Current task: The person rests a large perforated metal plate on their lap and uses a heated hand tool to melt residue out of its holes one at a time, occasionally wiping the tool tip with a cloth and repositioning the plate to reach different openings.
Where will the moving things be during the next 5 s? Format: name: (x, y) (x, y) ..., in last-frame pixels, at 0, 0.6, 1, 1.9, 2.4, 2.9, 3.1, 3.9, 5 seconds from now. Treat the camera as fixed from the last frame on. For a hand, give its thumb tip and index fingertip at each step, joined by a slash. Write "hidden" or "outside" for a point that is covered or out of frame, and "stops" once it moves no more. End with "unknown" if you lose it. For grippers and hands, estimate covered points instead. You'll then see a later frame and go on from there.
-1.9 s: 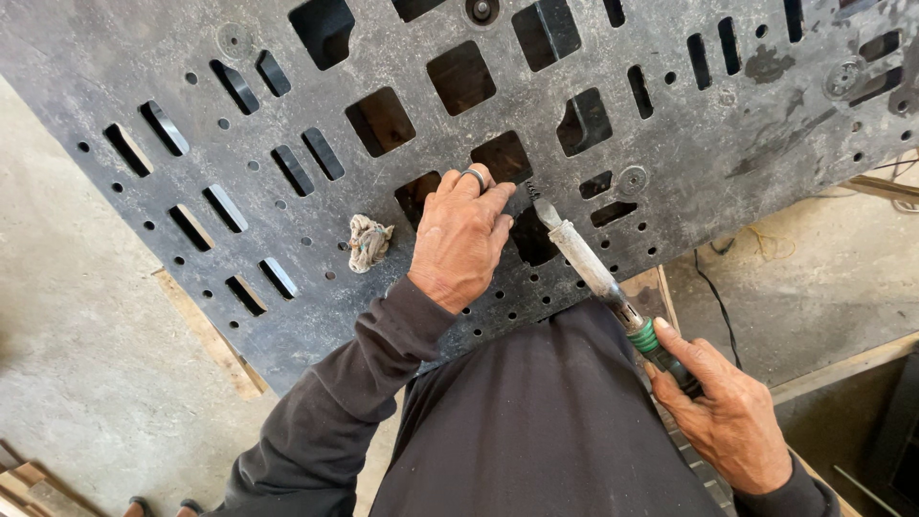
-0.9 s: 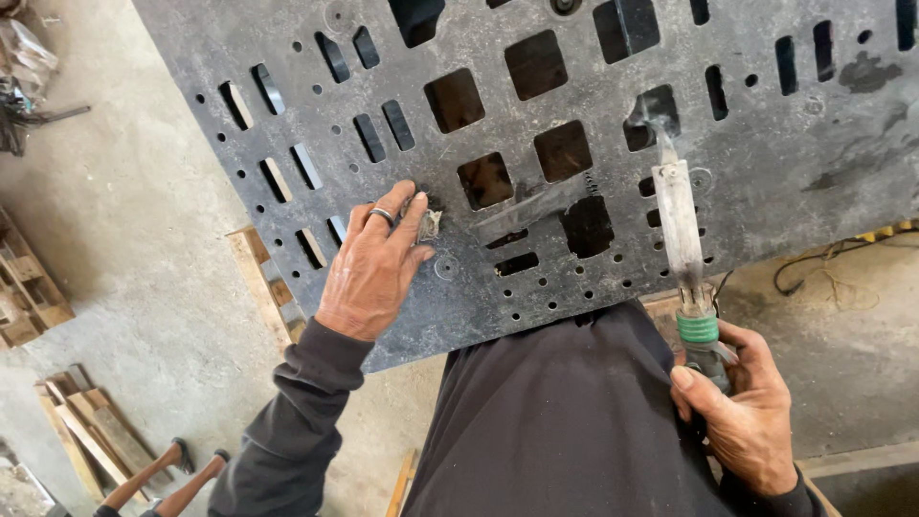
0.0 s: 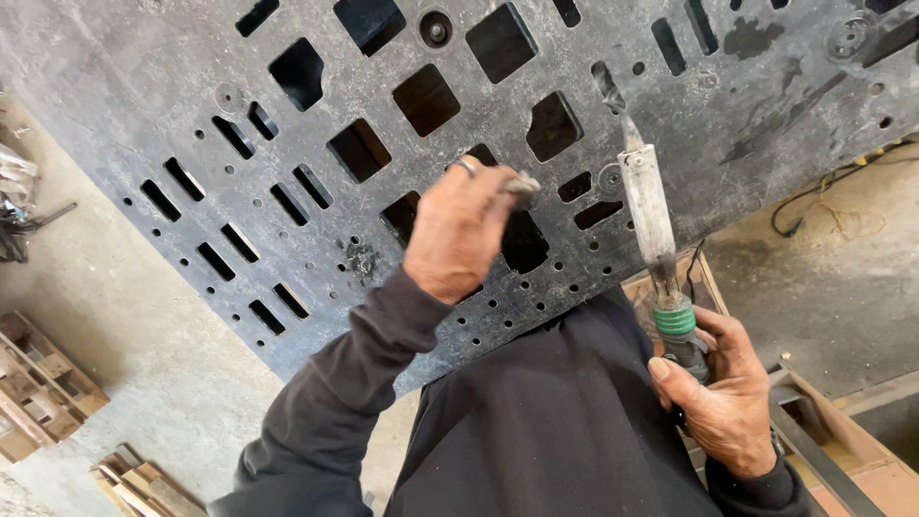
soldering iron with green handle: (662, 270) (651, 270) (650, 289) (667, 263) (672, 208) (654, 206) (656, 206) (651, 202) (643, 189)
crumpled whitish cloth: (520, 188) (524, 187) (350, 169) (336, 222) stops
left hand: (509, 198)/(514, 183) (507, 179)/(511, 175) (359, 176)/(333, 147) (486, 248)/(448, 212) (496, 242)/(472, 213) (501, 242)/(482, 208) (502, 242)/(483, 208) (495, 242)/(474, 215) (490, 234)/(475, 211)
right hand: (656, 367)/(683, 309) (650, 369)/(675, 309) (659, 382)/(667, 321) (681, 370)/(694, 304) (769, 244)/(749, 180) (745, 229)/(711, 177) (739, 229)/(709, 180) (732, 231)/(710, 178) (741, 228)/(726, 180)

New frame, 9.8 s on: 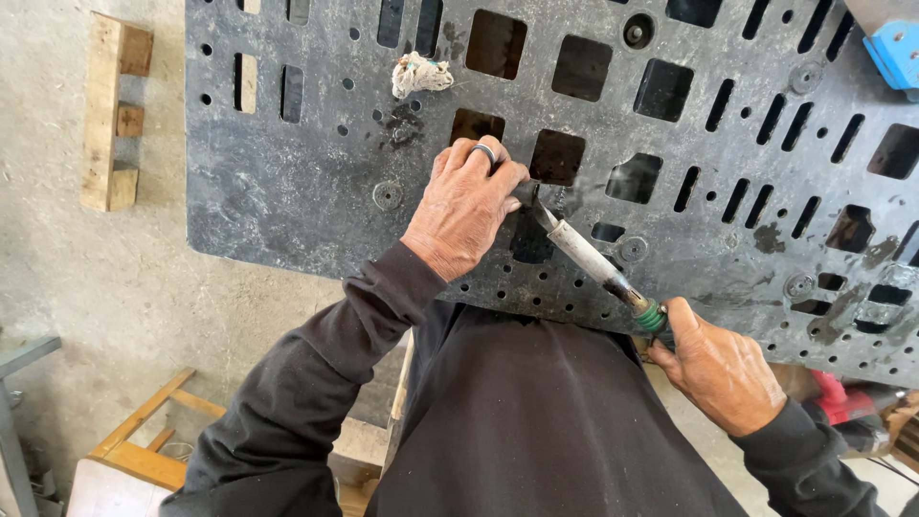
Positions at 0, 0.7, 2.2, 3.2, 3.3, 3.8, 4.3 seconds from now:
right hand: (652, 349)/(673, 317) (651, 348)/(672, 318) (652, 337)/(665, 304) (659, 338)/(686, 303) (658, 339)/(684, 304) (653, 350)/(680, 320) (656, 343)/(678, 315)

